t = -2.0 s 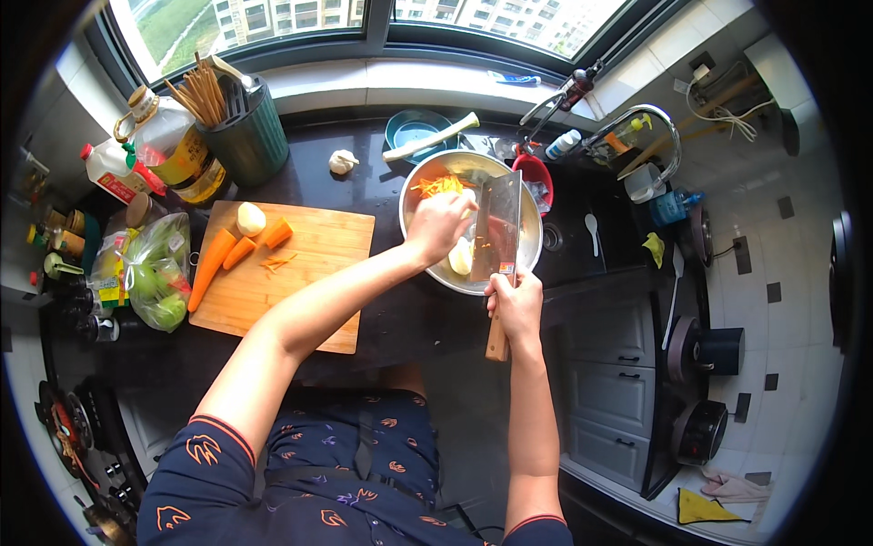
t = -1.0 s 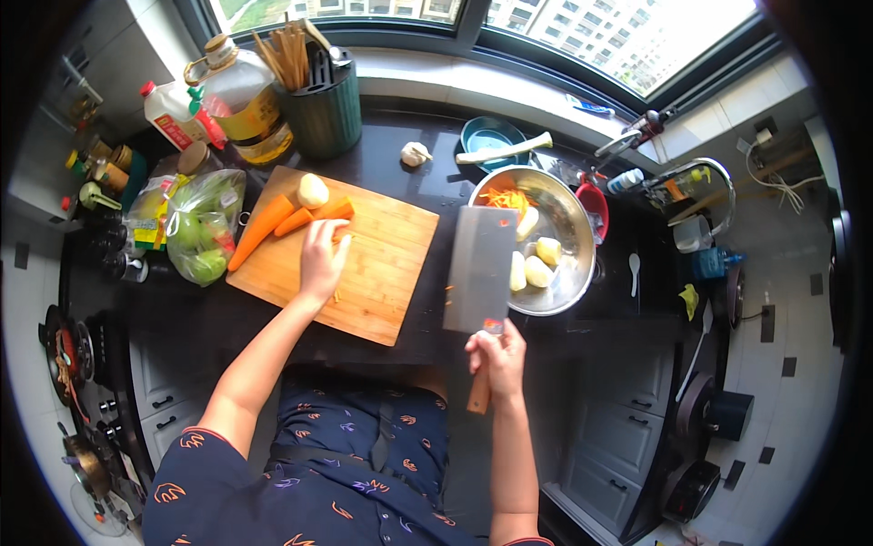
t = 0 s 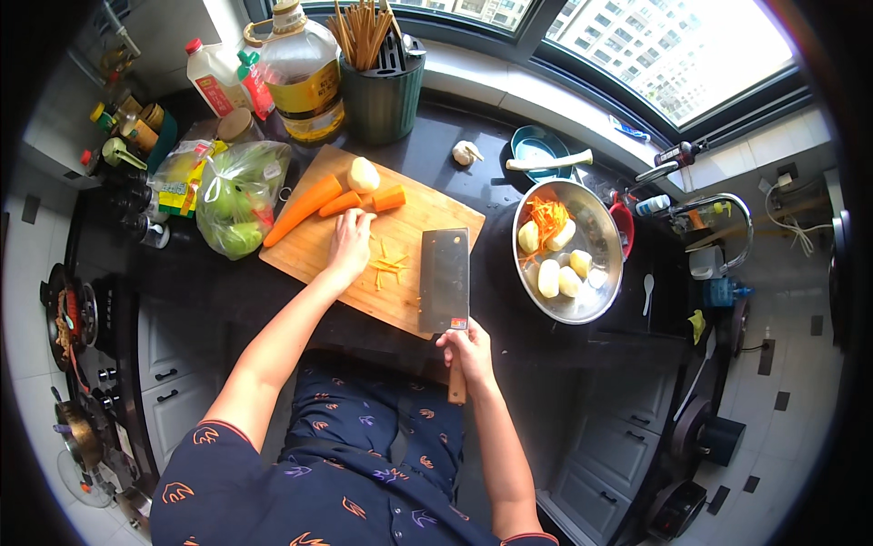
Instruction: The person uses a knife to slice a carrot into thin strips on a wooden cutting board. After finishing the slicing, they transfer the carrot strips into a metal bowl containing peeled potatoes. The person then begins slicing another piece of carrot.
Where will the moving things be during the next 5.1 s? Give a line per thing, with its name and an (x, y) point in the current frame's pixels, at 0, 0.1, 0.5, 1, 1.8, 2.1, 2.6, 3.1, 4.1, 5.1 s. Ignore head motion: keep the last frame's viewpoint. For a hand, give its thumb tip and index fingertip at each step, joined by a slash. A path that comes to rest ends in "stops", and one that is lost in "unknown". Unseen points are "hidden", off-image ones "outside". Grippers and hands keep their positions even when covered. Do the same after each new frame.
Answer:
cleaver with wooden handle: (445, 281) (444, 283) (444, 293) (425, 299) (445, 299) (558, 298) (574, 291) (480, 271) (454, 275) (456, 287)
wooden cutting board: (375, 243) (375, 243) (375, 243) (375, 243) (375, 243) (375, 243) (375, 243) (375, 243) (380, 250) (390, 273)
short thick carrot chunk: (389, 199) (389, 199) (389, 199) (389, 199) (389, 199) (389, 199) (389, 199) (389, 199) (389, 199) (400, 234)
small bunch of thin carrot strips: (387, 263) (387, 265) (388, 267) (394, 264) (439, 260) (565, 254) (550, 218) stops
left hand: (364, 234)/(375, 221) (368, 240)/(377, 229) (372, 288)/(368, 250) (379, 276)/(382, 248) (433, 269)/(439, 246) (567, 262)/(568, 248) (572, 259)/(579, 245) (322, 229)/(301, 200) (327, 185)/(297, 184) (386, 262)/(399, 231)
right hand: (450, 331)/(446, 325) (449, 332)/(445, 326) (449, 344)/(444, 336) (433, 349)/(427, 339) (449, 352)/(444, 343) (541, 344)/(539, 344) (558, 337)/(556, 334) (469, 327)/(473, 322) (446, 320)/(451, 317) (461, 336)/(468, 321)

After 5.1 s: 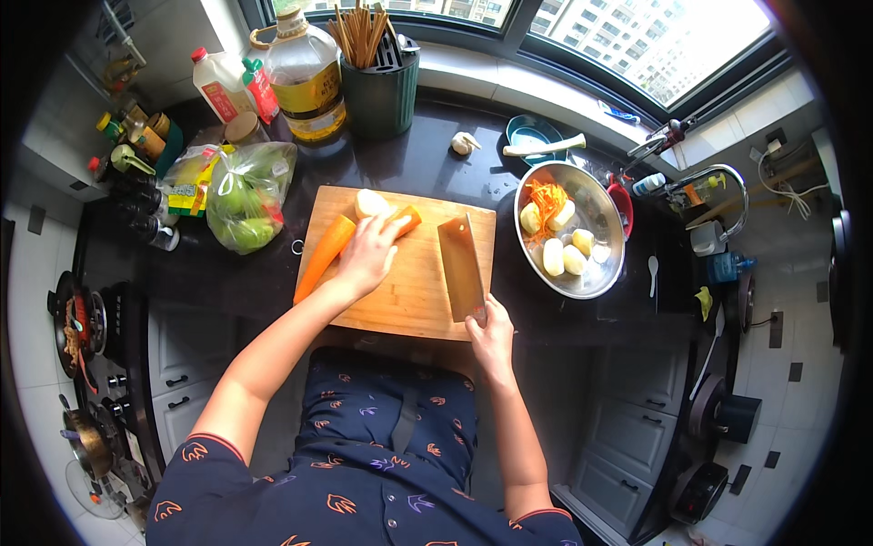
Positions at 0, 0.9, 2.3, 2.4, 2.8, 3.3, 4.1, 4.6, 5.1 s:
cleaver with wooden handle: (462, 269) (458, 268) (423, 280) (427, 278) (416, 289) (417, 303) (410, 294) (408, 272) (413, 298)
short thick carrot chunk: (405, 220) (413, 275) (410, 284) (410, 284) (409, 290) (401, 291) (406, 287) stops
left hand: (393, 248)/(404, 217) (427, 280)/(411, 259) (402, 296)/(415, 287) (403, 297)/(415, 287) (406, 298)/(410, 286) (397, 302)/(404, 290) (393, 307)/(397, 293) (401, 301)/(410, 289) (390, 304)/(398, 291)
right hand: (471, 317)/(477, 302) (462, 314)/(466, 310) (445, 325)/(446, 321) (448, 324)/(448, 315) (446, 342)/(445, 326) (446, 361)/(450, 343) (439, 354)/(443, 333) (435, 326)/(434, 318) (447, 359)/(448, 336)

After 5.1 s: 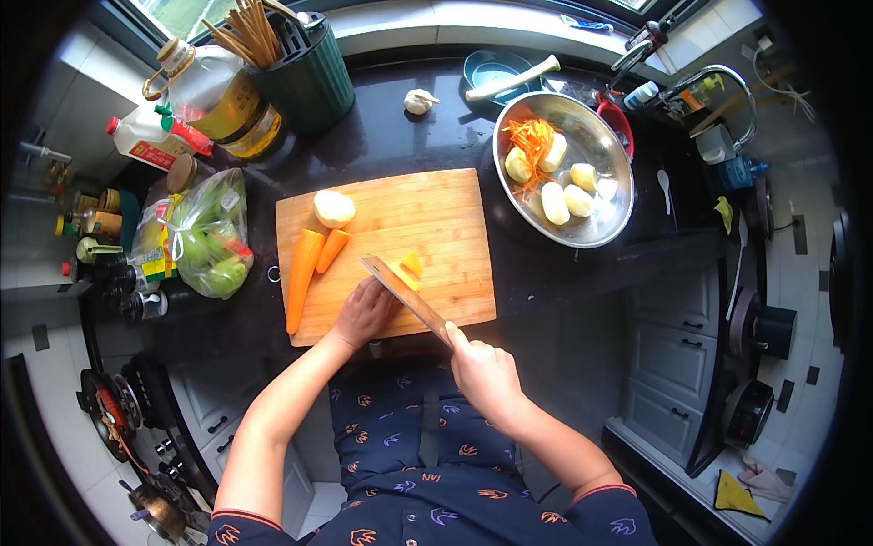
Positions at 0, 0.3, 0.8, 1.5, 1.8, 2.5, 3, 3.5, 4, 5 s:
cleaver with wooden handle: (405, 295) (406, 296) (395, 274) (397, 290) (403, 294) (393, 272) (402, 293) (397, 273) (398, 288) (409, 296)
right hand: (458, 352)/(454, 326) (461, 353)/(456, 330) (444, 324)/(443, 316) (456, 346)/(450, 318) (460, 350)/(454, 328) (443, 325)/(438, 305) (460, 347)/(453, 321) (445, 320)/(441, 308) (454, 341)/(447, 316) (465, 351)/(458, 324)

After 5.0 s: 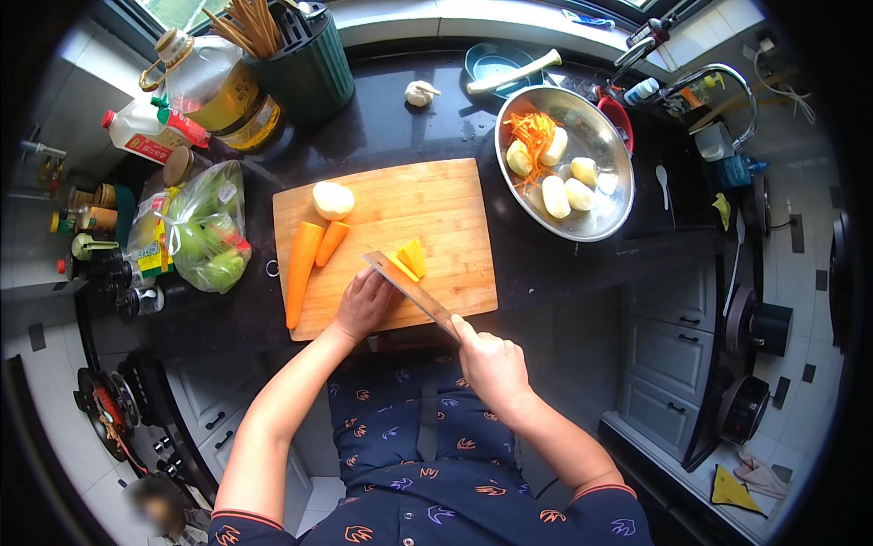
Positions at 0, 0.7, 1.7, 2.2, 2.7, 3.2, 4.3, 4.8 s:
cleaver with wooden handle: (411, 289) (401, 266) (405, 285) (396, 265) (392, 272) (401, 276) (397, 274) (400, 282)
right hand: (467, 345)/(460, 317) (450, 315)/(445, 298) (463, 342)/(457, 318) (446, 313)/(444, 306) (448, 322)/(441, 303) (453, 327)/(449, 314) (452, 328)/(447, 304) (454, 335)/(450, 315)

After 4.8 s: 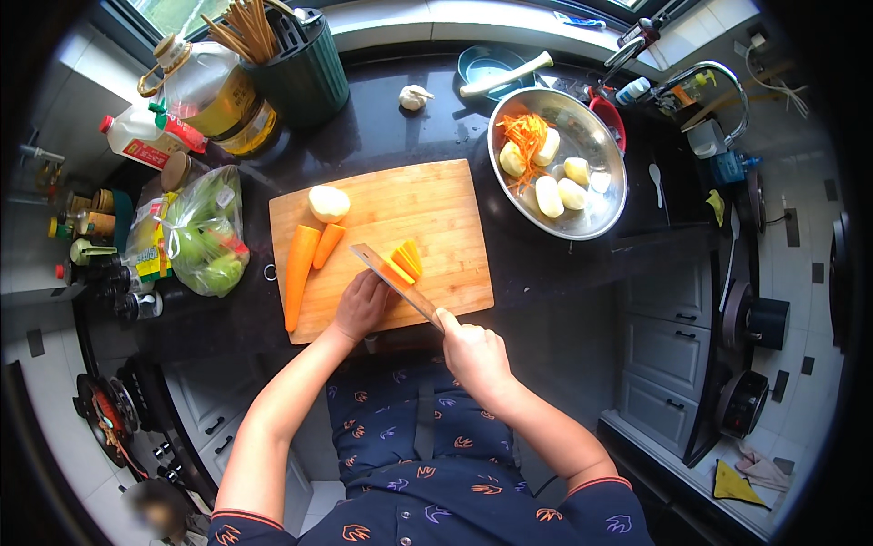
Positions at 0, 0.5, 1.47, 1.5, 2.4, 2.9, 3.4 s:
cleaver with wooden handle: (397, 283) (390, 263) (392, 279) (392, 279) (381, 257) (389, 277) (399, 283)
right hand: (451, 334)/(447, 314) (441, 311)/(439, 305) (449, 332)/(444, 312) (449, 331)/(443, 313) (430, 306)/(428, 294) (444, 327)/(439, 309) (455, 335)/(449, 315)

